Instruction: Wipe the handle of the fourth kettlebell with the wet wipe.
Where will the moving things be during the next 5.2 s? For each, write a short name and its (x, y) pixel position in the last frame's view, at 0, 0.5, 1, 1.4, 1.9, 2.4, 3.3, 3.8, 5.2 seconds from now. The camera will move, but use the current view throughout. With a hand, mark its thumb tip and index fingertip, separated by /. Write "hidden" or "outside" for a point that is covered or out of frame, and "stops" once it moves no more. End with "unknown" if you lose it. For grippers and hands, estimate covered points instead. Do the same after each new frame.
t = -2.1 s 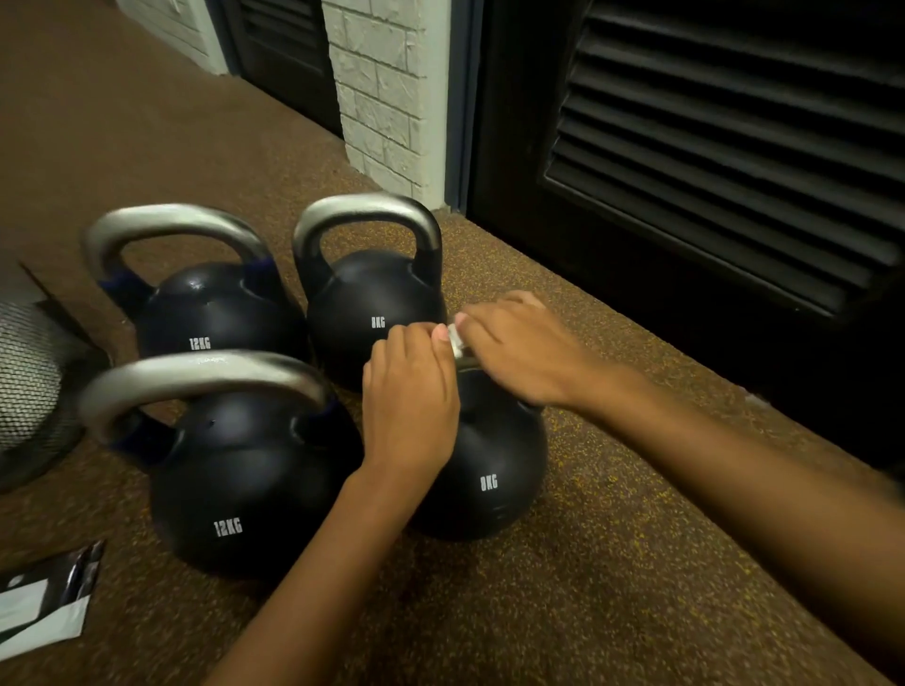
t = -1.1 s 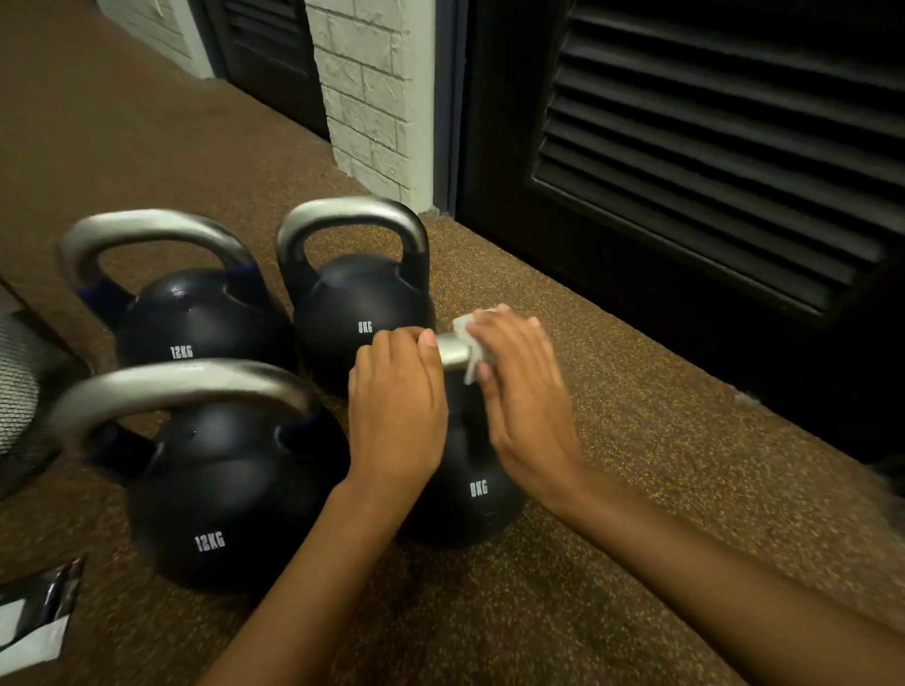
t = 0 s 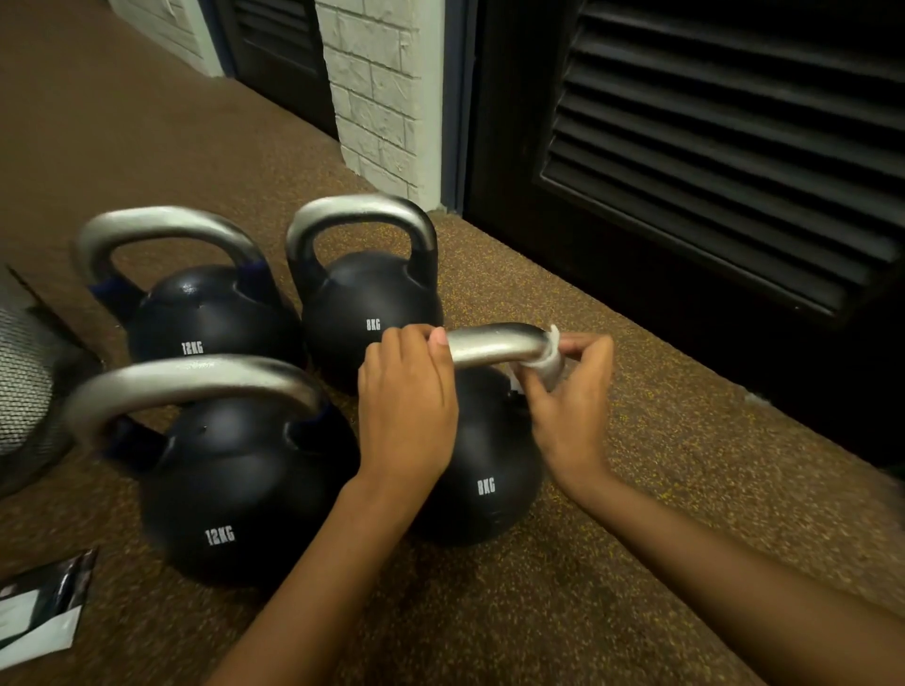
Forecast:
white wet wipe: (546, 361) (547, 363) (528, 368) (508, 366) (487, 352) (464, 336) (535, 348) (539, 377) (555, 346)
right hand: (518, 361)/(557, 348) (542, 360)/(548, 336) (530, 299)/(511, 343) (476, 294)/(481, 343) (484, 318)/(464, 325) (472, 372)/(457, 330) (523, 365)/(537, 340) (523, 367)/(564, 359) (560, 329)/(549, 324)

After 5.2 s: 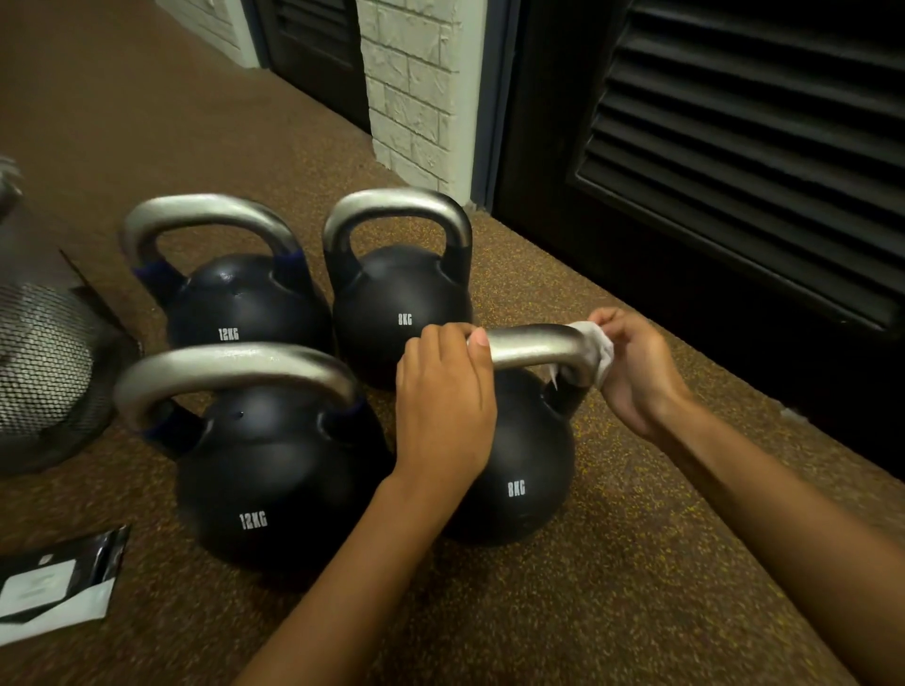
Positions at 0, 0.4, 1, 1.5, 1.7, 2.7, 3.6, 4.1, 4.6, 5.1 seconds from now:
white wet wipe: (594, 351) (564, 343) (490, 339) (510, 338) (518, 338) (580, 364) (593, 356) (586, 345) (580, 344) (574, 344)
right hand: (600, 333)/(589, 328) (572, 307)/(541, 321) (497, 310)/(495, 337) (489, 348)/(474, 319) (532, 369)/(519, 317) (558, 365)/(597, 346) (614, 312)/(550, 377) (613, 294)/(556, 364) (544, 316)/(524, 335) (486, 303)/(489, 338)

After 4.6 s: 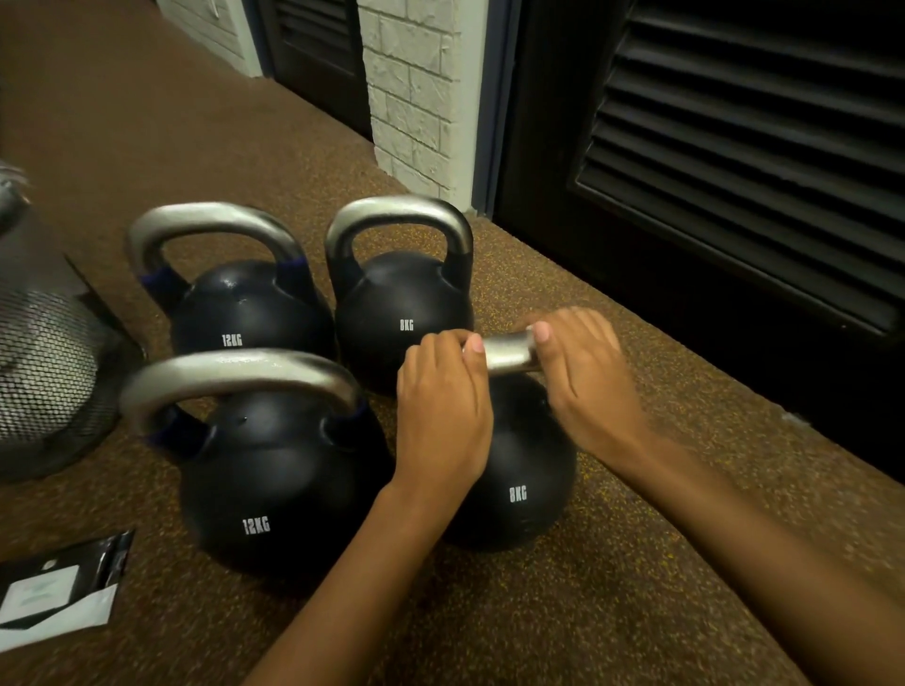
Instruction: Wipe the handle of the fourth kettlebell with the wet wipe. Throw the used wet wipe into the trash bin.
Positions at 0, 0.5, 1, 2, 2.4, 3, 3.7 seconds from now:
white wet wipe: (580, 349) (574, 349) (568, 349) (607, 348) (520, 286) (339, 237) outside
left hand: (468, 338)/(474, 346) (472, 339)/(475, 345) (469, 336)/(475, 338) (477, 334)/(479, 339) (496, 283)/(497, 285) (307, 250)/(311, 241) outside
right hand: (545, 321)/(525, 340) (487, 309)/(490, 343) (562, 371)/(571, 322) (604, 341)/(598, 331) (553, 262)/(524, 256) (360, 224)/(342, 218) outside

